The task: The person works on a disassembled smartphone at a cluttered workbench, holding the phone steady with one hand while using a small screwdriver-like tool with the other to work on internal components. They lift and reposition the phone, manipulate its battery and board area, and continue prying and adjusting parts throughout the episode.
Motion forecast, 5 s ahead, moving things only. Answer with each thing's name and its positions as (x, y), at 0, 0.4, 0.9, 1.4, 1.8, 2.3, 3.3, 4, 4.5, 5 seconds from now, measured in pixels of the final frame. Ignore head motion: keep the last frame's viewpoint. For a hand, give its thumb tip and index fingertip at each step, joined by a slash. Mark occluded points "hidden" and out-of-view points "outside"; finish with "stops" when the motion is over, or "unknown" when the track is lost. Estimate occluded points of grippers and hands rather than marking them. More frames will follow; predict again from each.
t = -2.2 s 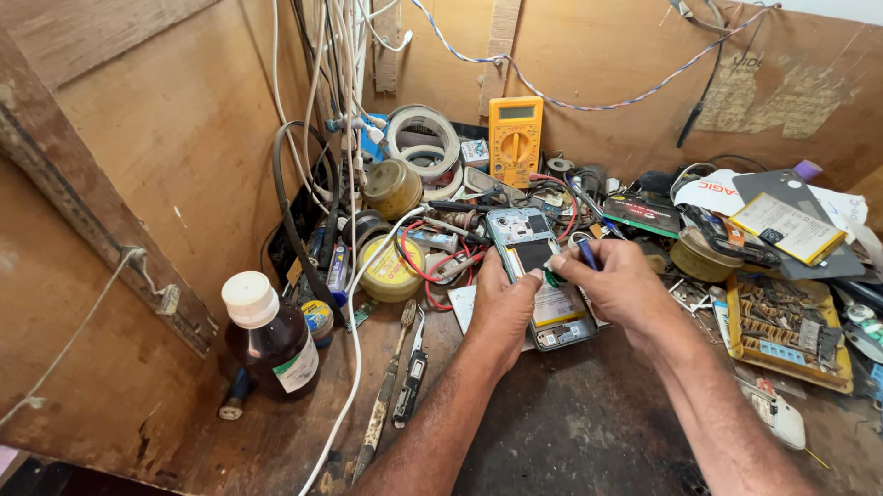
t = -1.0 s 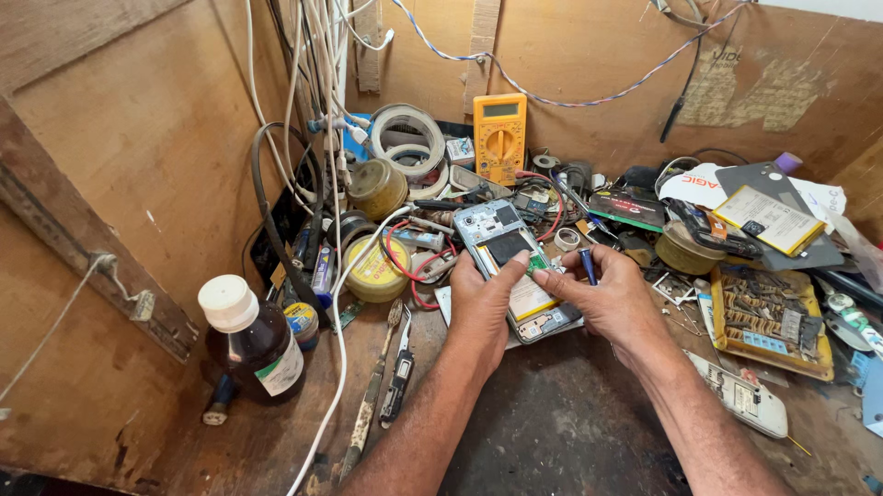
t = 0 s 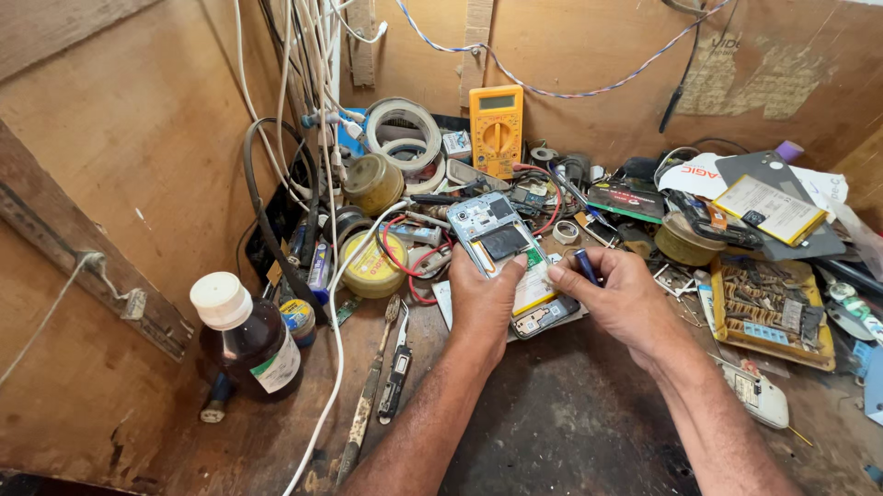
opened smartphone with exposed battery: (515, 265) (514, 265) (513, 263) (515, 265) (515, 264) (511, 265) (514, 269) (520, 273) (533, 284) (526, 286)
left hand: (524, 260)/(500, 234) (525, 260)/(499, 233) (527, 260)/(500, 231) (525, 260)/(498, 232) (524, 259)/(499, 232) (523, 261)/(498, 234) (515, 247)/(509, 236) (524, 256)/(516, 239) stops
right hand: (552, 273)/(554, 282) (544, 275)/(545, 287) (546, 274)/(554, 283) (546, 274)/(581, 271) (559, 258)/(561, 277) (536, 287)/(555, 268) (539, 279)/(552, 282) (551, 244)/(555, 273) (543, 259)/(553, 267) (543, 275)/(543, 269)

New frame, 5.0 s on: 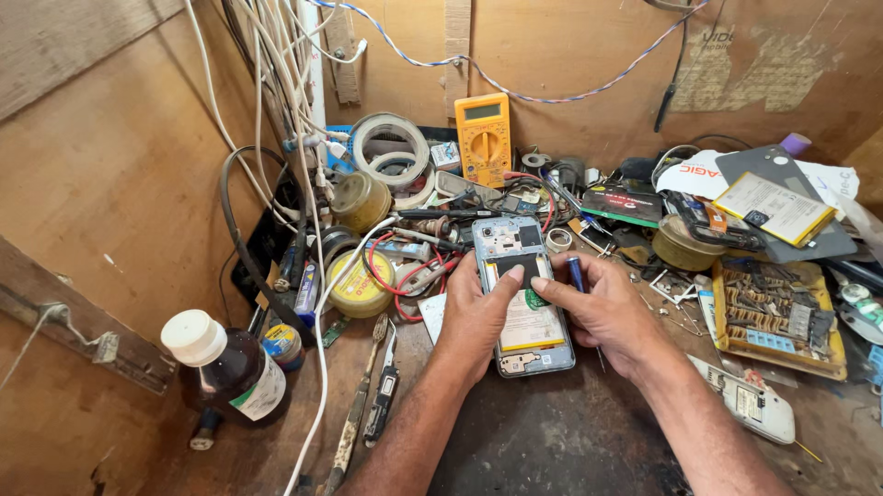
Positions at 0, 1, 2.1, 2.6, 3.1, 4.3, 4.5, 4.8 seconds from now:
opened smartphone with exposed battery: (523, 295) (518, 297) (515, 274) (520, 253) (534, 252) (538, 246) (538, 246) (533, 242)
small blue screwdriver: (579, 285) (580, 277) (580, 290) (599, 292) (606, 242) (641, 270) (639, 275) (631, 289)
left hand: (519, 272)/(514, 250) (518, 277)/(515, 250) (475, 237)/(496, 222) (532, 265)/(517, 218) (545, 258)/(524, 220) (555, 249)/(530, 222) (554, 248)/(527, 221) (546, 245)/(529, 216)
right hand: (538, 283)/(540, 277) (551, 258)/(543, 279) (520, 298)/(555, 264) (551, 306)/(544, 263) (555, 236)/(554, 237) (587, 253)/(579, 269) (603, 263)/(571, 267) (594, 283)/(569, 276)

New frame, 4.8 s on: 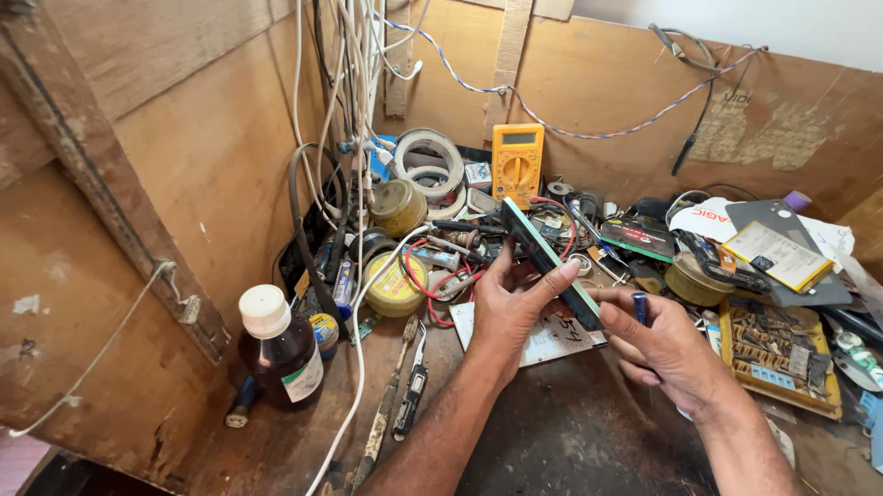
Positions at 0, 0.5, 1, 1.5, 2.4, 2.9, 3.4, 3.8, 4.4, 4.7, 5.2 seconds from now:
opened smartphone with exposed battery: (552, 265) (585, 257) (587, 258) (584, 261) (559, 274) (570, 284) (565, 288) (563, 288) (561, 287) (561, 289) (551, 274)
small blue screwdriver: (642, 318) (664, 340) (664, 340) (662, 341) (681, 320) (653, 322) (641, 319) (626, 331) (627, 328) (625, 327) (642, 323)
left hand: (569, 268)/(552, 240) (501, 247)/(530, 247) (495, 246)/(529, 250) (496, 248)/(526, 248) (514, 264)/(531, 255) (514, 266)/(534, 254) (509, 271)/(530, 256) (514, 273)/(530, 253) (505, 269)/(525, 254) (507, 270)/(528, 255) (490, 254)/(511, 241)
right hand: (608, 309)/(581, 301) (641, 299)/(609, 304) (648, 296)/(611, 297) (648, 299)/(630, 309) (624, 292)/(611, 307) (606, 301)/(595, 314) (606, 301)/(588, 317) (570, 331)/(574, 328) (580, 318)/(572, 321) (580, 324)/(575, 324) (602, 292)/(574, 315)

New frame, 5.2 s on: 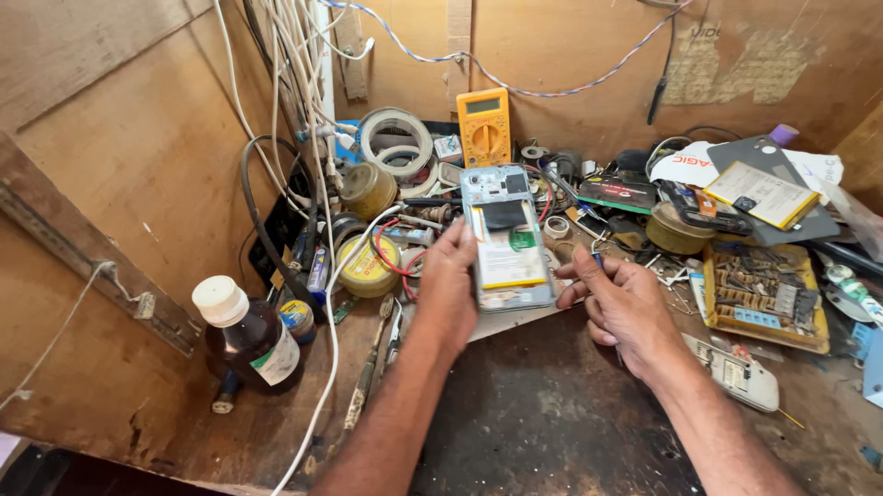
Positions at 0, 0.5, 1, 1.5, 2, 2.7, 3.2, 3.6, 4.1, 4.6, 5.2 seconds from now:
opened smartphone with exposed battery: (506, 237) (510, 292) (510, 297) (518, 289) stops
small blue screwdriver: (602, 276) (637, 263) (630, 264) (627, 261) (619, 249) (603, 273) (607, 277) stops
small white tape roll: (556, 226) (556, 226) (556, 226) (556, 226) (556, 226) (556, 226) (556, 226) (556, 226) (553, 229) (557, 206) (563, 247)
left hand: (471, 226)/(491, 211) (493, 253)/(498, 261) (492, 273)/(490, 258) (496, 334)/(479, 241) (510, 332)/(490, 258) (525, 308)/(515, 198) (452, 294)/(441, 170) (499, 302)/(496, 227) (535, 229)/(552, 220) (542, 215)/(549, 210) (565, 253)/(560, 248)
right hand: (584, 252)/(561, 278) (618, 232)/(592, 258) (611, 237)/(588, 262) (605, 238)/(589, 264) (601, 238)/(599, 249) (611, 283)/(611, 260) (599, 281)/(605, 265) (679, 230)/(684, 225) (658, 237)/(662, 234) (642, 236)/(647, 235) (598, 249)/(597, 239)

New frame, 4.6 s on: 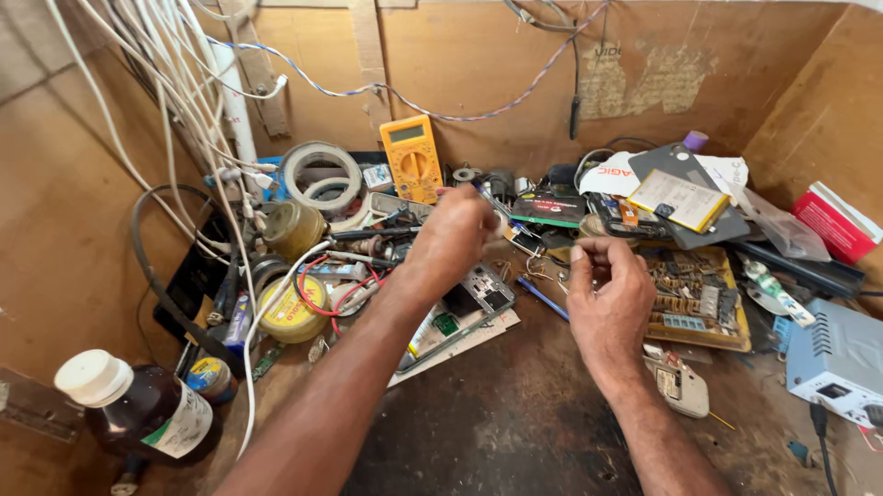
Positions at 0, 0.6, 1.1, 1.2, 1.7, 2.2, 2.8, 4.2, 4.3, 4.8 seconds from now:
small white tape roll: (497, 223) (500, 266) (504, 271) (503, 272) (509, 280) (493, 274) (484, 272) (485, 274) stops
left hand: (483, 233)/(489, 228) (503, 272)/(498, 267) (508, 284)/(504, 276) (506, 288)/(505, 278) (500, 293)/(507, 282) (497, 280)/(490, 280) (486, 280)/(484, 277) (488, 280)/(485, 280) (488, 283)/(485, 279) (485, 289)/(490, 282)
right hand: (577, 247)/(582, 246) (534, 265)/(534, 255) (523, 277)/(529, 271) (521, 278)/(530, 273) (533, 274)/(534, 281) (532, 275)/(535, 283) (535, 266)/(536, 249) (511, 283)/(518, 254) (505, 288)/(507, 262) (513, 289)/(515, 277)

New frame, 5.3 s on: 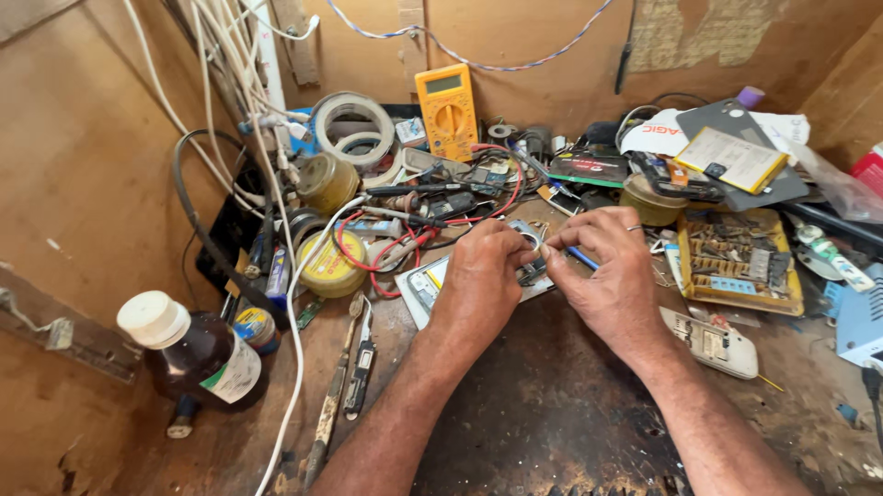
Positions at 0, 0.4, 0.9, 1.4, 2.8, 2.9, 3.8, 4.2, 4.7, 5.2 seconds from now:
small white tape roll: (530, 244) (527, 235) (515, 206) hidden (520, 198) stops
short strip of tape: hidden (556, 244) (577, 225) (581, 213) (464, 257) (454, 260) (451, 265) (440, 264) stops
left hand: (518, 255)/(523, 251) (521, 243)/(522, 239) (510, 213)/(503, 182) (533, 213)/(524, 194) (432, 274)/(423, 269) (433, 274)/(423, 270) (424, 269)/(422, 262) (414, 290)/(411, 244) (417, 307)/(403, 244) (424, 312)/(406, 244)
right hand: (550, 256)/(556, 245) (564, 237)/(574, 235) (591, 209)/(585, 221) (647, 188)/(583, 204) (507, 248)/(512, 234) (478, 259)/(480, 251) (467, 259)/(480, 258) (461, 264)/(478, 265) stops

